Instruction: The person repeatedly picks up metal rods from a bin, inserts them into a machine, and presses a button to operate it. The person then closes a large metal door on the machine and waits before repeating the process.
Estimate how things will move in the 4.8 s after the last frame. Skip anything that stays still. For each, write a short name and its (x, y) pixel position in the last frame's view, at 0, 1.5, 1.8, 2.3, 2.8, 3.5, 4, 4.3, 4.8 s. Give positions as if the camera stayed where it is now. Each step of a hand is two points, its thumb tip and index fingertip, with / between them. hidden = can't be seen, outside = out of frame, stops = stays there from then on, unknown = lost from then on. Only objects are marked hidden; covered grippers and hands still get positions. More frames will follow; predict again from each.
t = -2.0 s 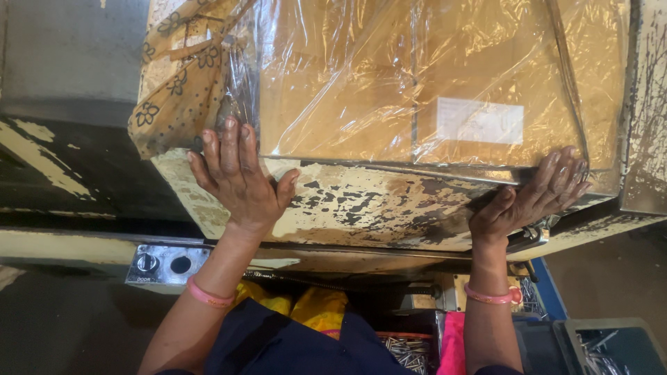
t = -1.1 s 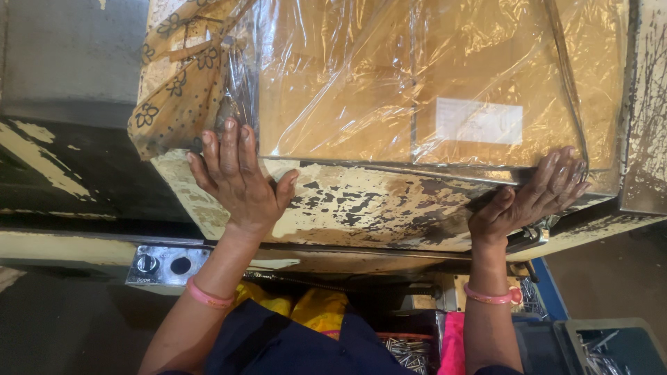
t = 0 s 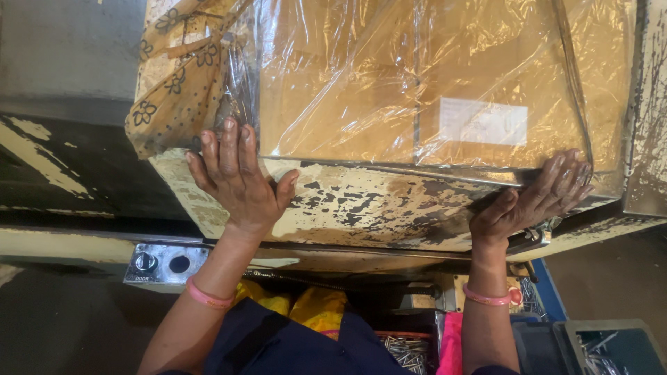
large sliding metal machine door with peeling paint: (387, 136) (387, 136) (387, 136) (387, 136) (387, 136) (387, 136) (368, 251) (314, 232) (195, 185)
short metal rod: hidden hidden hidden hidden hidden hidden (497, 357) (481, 303) (439, 228)
left hand: (294, 172)/(246, 130) (289, 171)/(243, 129) (287, 177)/(238, 133) (287, 168)/(239, 124) (299, 199)/(265, 157) unknown
right hand: (515, 192)/(553, 150) (516, 187)/(558, 148) (519, 188)/(564, 155) (523, 185)/(562, 150) (525, 181)/(570, 164) outside (495, 348)/(492, 344) (485, 306)/(486, 303) (434, 230)/(432, 221)

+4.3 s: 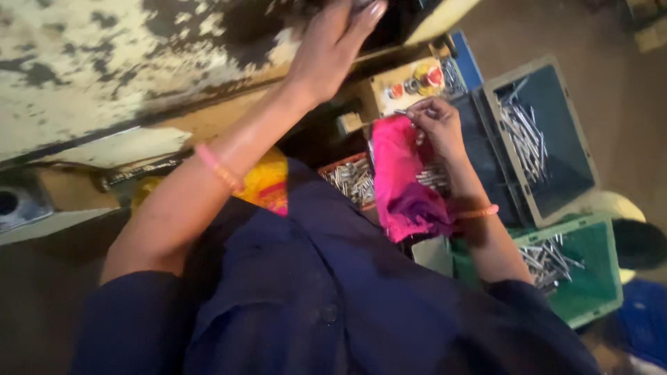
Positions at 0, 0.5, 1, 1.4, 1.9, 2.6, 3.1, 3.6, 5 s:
large sliding metal machine door with peeling paint: (115, 52) outside outside outside outside outside outside outside outside
short metal rod: (407, 112) (335, 18) outside outside outside outside hidden hidden hidden
black rotary switch knob: outside outside outside outside outside outside outside outside (7, 221)
left hand: (378, 9)/(368, 12) (65, 62)/(93, 80) (24, 86)/(47, 87) (68, 95)/(69, 88) (72, 117)/(65, 95) (76, 122)/(79, 111) (77, 122)/(84, 115) (108, 102)/(100, 97) outside/(3, 220)
right hand: (412, 114)/(413, 111) (328, 22)/(325, 10) outside outside outside outside outside outside outside

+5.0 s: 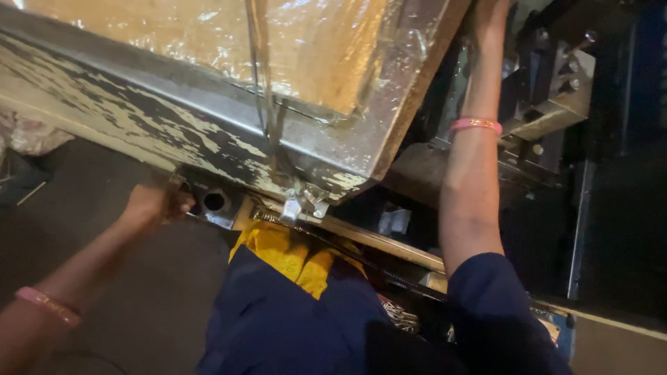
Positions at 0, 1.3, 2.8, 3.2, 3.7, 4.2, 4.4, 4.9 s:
large sliding metal machine door with peeling paint: (177, 68) outside (421, 195) (453, 203) (558, 201) stops
black rotary switch knob: (184, 194) (217, 202) stops
left hand: (176, 181)/(183, 190) (282, 196)/(282, 165) (591, 312)/(600, 297) (595, 324)/(627, 310) (382, 138)/(377, 102) (359, 170)/(319, 109) (374, 177)/(340, 126) (391, 177)/(359, 119)
right hand: outside/(469, 10) (439, 67)/(436, 83) outside outside (661, 288)/outside outside outside outside

